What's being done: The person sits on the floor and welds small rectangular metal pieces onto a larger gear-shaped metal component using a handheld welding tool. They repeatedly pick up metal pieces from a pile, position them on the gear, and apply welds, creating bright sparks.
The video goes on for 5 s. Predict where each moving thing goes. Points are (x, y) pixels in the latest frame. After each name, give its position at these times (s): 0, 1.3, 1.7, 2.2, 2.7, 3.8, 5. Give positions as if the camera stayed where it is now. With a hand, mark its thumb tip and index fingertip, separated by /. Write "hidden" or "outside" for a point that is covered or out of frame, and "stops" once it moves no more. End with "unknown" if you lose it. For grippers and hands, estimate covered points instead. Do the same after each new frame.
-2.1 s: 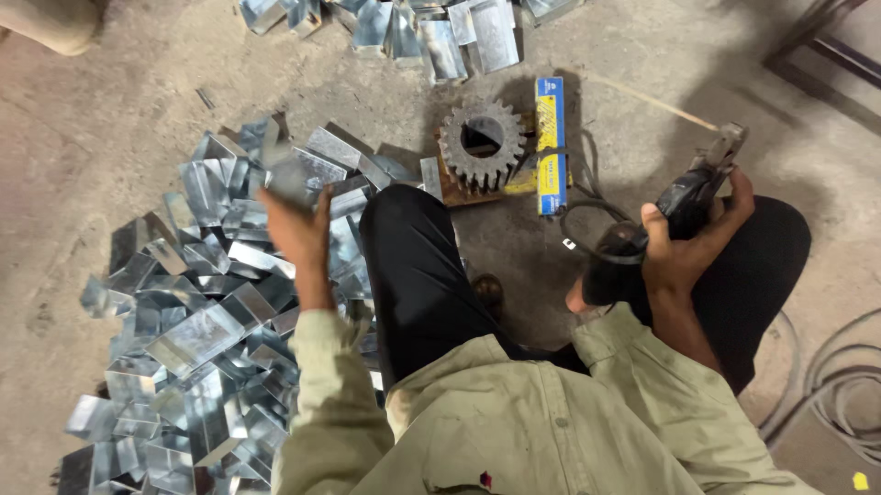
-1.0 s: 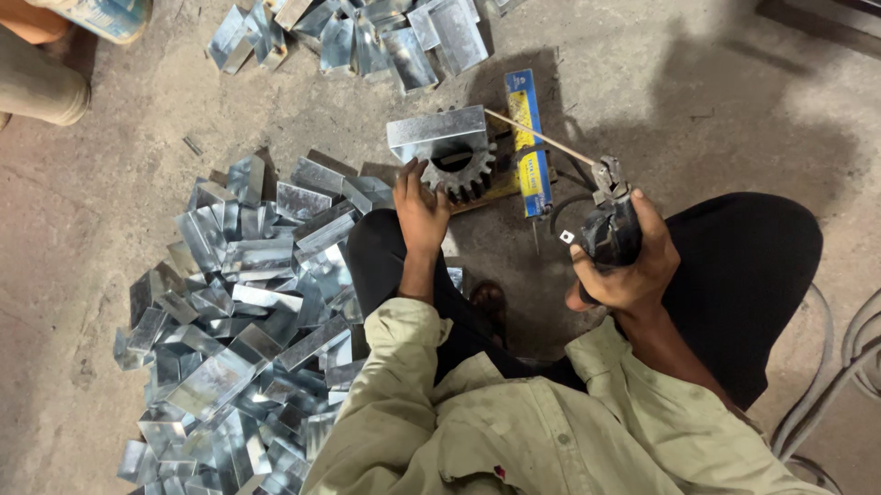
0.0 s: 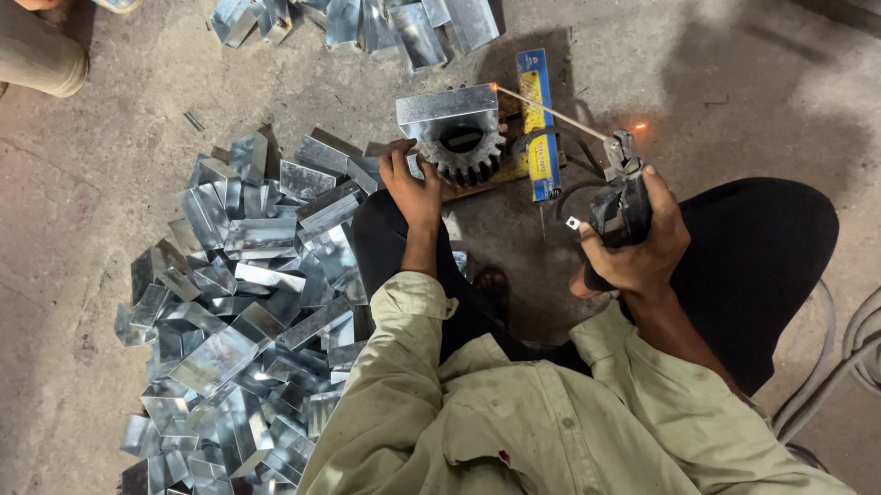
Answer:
black electrode holder with welding rod: (622, 201) (661, 183) (644, 186) (626, 191) (630, 198) (650, 193) (653, 192)
folded shiny metal piece: (446, 110) (449, 83) (442, 92) (444, 97) (444, 97) (444, 97) (449, 127)
left hand: (421, 160)/(413, 143) (445, 98)/(438, 76) (436, 91)/(433, 90) (438, 127)/(433, 132) (426, 156)/(425, 156) (433, 145)/(430, 142) (452, 149)/(463, 139)
right hand: (587, 222)/(649, 173) (619, 205)/(701, 160) (604, 208)/(674, 157) (589, 215)/(651, 161) (592, 219)/(658, 170) (606, 217)/(687, 170) (614, 213)/(691, 162)

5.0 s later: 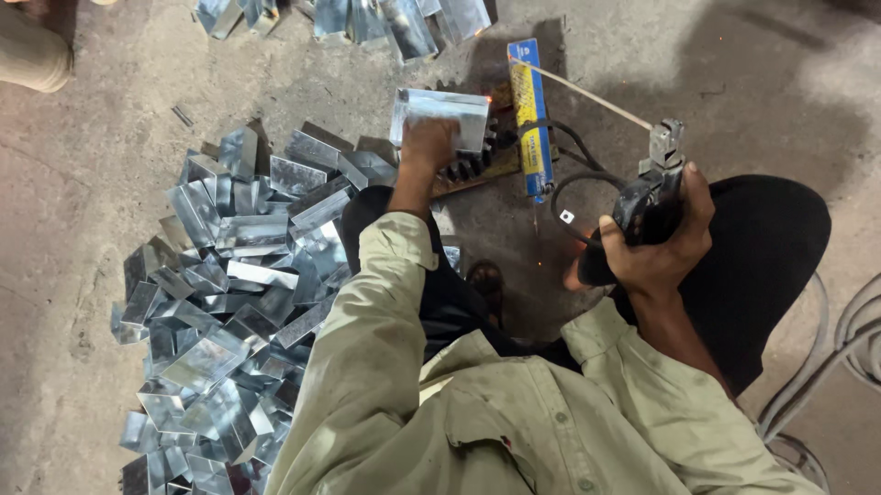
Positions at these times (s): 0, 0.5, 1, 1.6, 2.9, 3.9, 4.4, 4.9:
black electrode holder with welding rod: (651, 197) (643, 195) (623, 203) (623, 191) (625, 196) (654, 184) (640, 187) (631, 194)
folded shiny metal piece: (440, 120) (447, 94) (439, 104) (439, 102) (439, 102) (446, 96) (447, 79) (449, 79)
left hand: (445, 141)/(457, 130) (461, 82)/(472, 66) (445, 102)/(441, 78) (529, 251)/(527, 252) (527, 256)/(525, 237) (466, 104)/(450, 50) (452, 69)/(431, 67) (455, 79)/(442, 82)
right hand: (610, 217)/(691, 167) (598, 215)/(681, 169) (589, 223)/(651, 168) (588, 217)/(650, 164) (589, 216)/(651, 164) (611, 204)/(692, 155) (600, 207)/(675, 154) (592, 212)/(653, 159)

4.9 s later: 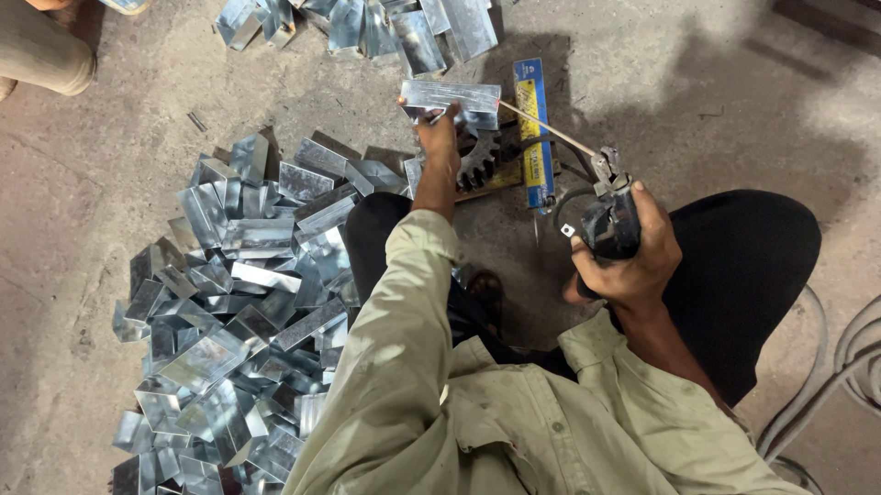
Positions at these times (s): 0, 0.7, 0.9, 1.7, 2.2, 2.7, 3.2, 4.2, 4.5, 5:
black electrode holder with welding rod: (614, 217) (613, 224) (610, 223) (624, 217) (652, 222) (665, 215) (665, 208) (650, 195) (653, 195) (646, 215)
folded shiny metal piece: (374, 177) (374, 177) (374, 177) (374, 177) (374, 177) (374, 177) (374, 177) (362, 171) (364, 157) (330, 78)
left hand: (456, 104)/(444, 106) (461, 195)/(455, 192) (451, 193)/(447, 186) (450, 183)/(450, 183) (439, 59)/(436, 55) (345, 69)/(312, 57) (401, 160)/(395, 164) (406, 187)/(392, 188) (367, 144)/(360, 145) (292, 73)/(297, 58)
right hand: (578, 234)/(634, 186) (578, 238)/(640, 193) (575, 243)/(634, 195) (589, 241)/(637, 191) (608, 239)/(688, 195) (621, 232)/(706, 198) (618, 239)/(695, 202) (606, 222)/(681, 186) (607, 218)/(687, 183) (603, 240)/(679, 200)

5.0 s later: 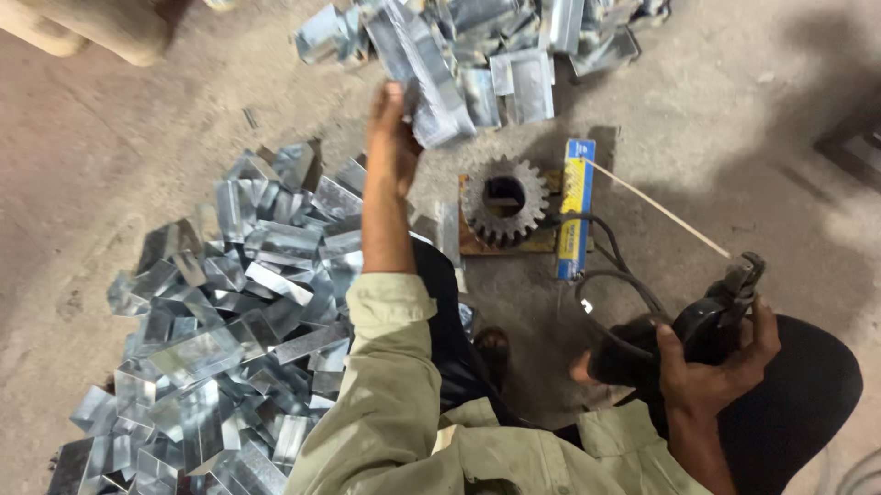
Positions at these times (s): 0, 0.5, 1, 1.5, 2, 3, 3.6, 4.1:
black electrode holder with welding rod: (716, 313) (701, 321) (681, 320) (682, 316) (683, 318) (718, 314) (707, 316) (686, 314)
folded shiny metal piece: (435, 110) (493, 188) (513, 185) (513, 182) (513, 182) (513, 182) (504, 126) (510, 159)
left hand: (397, 96)/(402, 83) (518, 164)/(511, 166) (530, 167)/(527, 152) (484, 236)/(480, 220) (485, 223)/(483, 211) (457, 198)/(445, 183) (514, 154)/(492, 138) (505, 156)/(507, 162)
right hand: (664, 326)/(755, 308) (653, 327)/(742, 307) (642, 328)/(714, 300) (636, 324)/(721, 297) (639, 328)/(716, 302) (664, 323)/(763, 304) (660, 325)/(750, 300) (644, 325)/(721, 296)

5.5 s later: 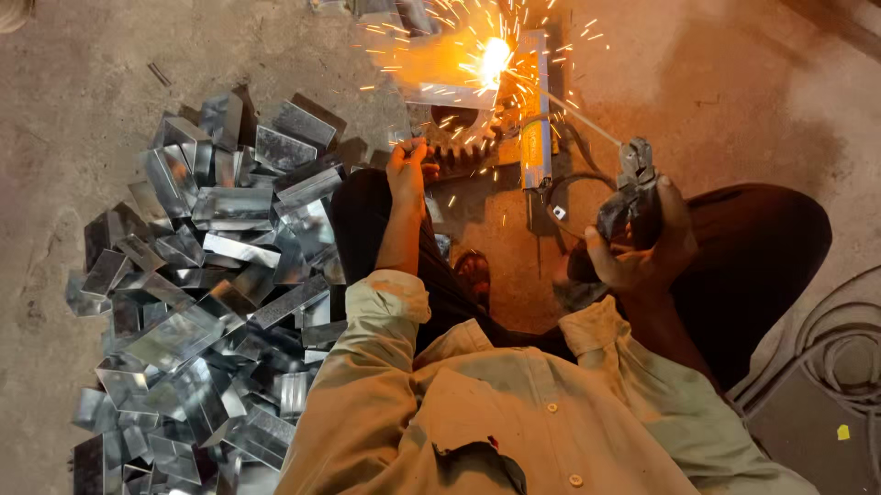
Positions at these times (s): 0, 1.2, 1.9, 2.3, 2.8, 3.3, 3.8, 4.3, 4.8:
black electrode holder with welding rod: (630, 206) (640, 205) (652, 211) (652, 214) (638, 209) (640, 211) (648, 209) stops
folded shiny metal piece: (449, 80) hidden (440, 88) (441, 88) (449, 109) (454, 106) (454, 106) (454, 106) (448, 99)
left hand: (422, 145)/(421, 141) (416, 146)/(416, 143) (429, 65)/(431, 68) (450, 126)/(456, 97) (454, 95)/(462, 72) (438, 134)/(439, 115) (434, 155)/(436, 135) (437, 153)/(440, 134) (430, 143)/(429, 122)
right hand: (594, 225)/(666, 181) (596, 231)/(670, 185) (610, 229)/(691, 185) (613, 229)/(696, 188) (598, 230)/(668, 185) (602, 232)/(670, 187) (606, 231)/(680, 187) (606, 229)/(673, 181) (612, 229)/(691, 186)

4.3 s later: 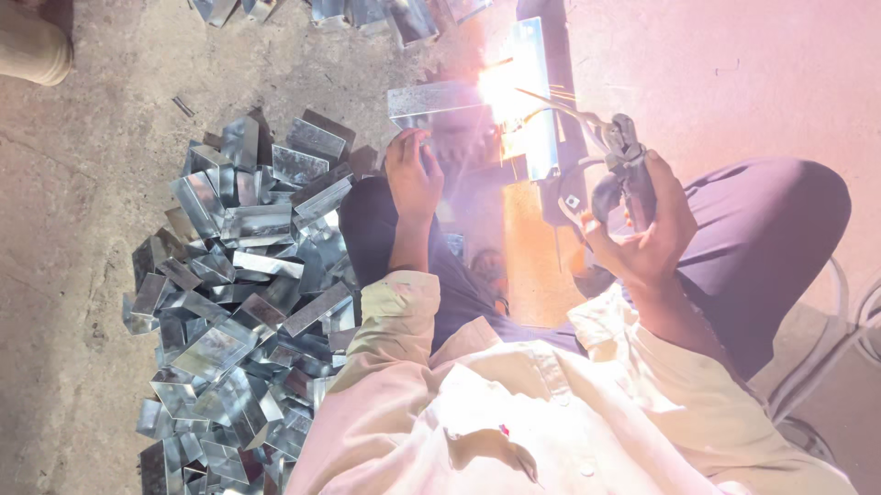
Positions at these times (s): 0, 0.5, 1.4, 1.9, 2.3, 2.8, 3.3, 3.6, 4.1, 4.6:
black electrode holder with welding rod: (628, 186) (633, 185) (629, 183) (612, 189) (602, 188) (605, 186) (605, 184) (634, 179) (669, 179) (704, 157)
folded shiny metal piece: (438, 103) (433, 98) (424, 89) (429, 91) (429, 91) (429, 91) (429, 91) (429, 91) (428, 94) hidden
left hand: (427, 152)/(427, 133) (419, 143)/(415, 122) (421, 81)/(407, 81) (380, 154)/(391, 147) (386, 177)/(387, 176) (381, 175)/(393, 168) (384, 171)/(395, 166) (392, 169)/(393, 163) (415, 81)/(425, 87) (351, 15)/(351, 25)
right hand: (592, 210)/(651, 154) (598, 210)/(671, 157) (591, 208)/(658, 155) (578, 209)/(640, 157) (572, 211)/(628, 156) (575, 211)/(632, 159) (580, 207)/(630, 156) (597, 207)/(667, 155) (619, 204)/(713, 168) (639, 188)/(751, 147)

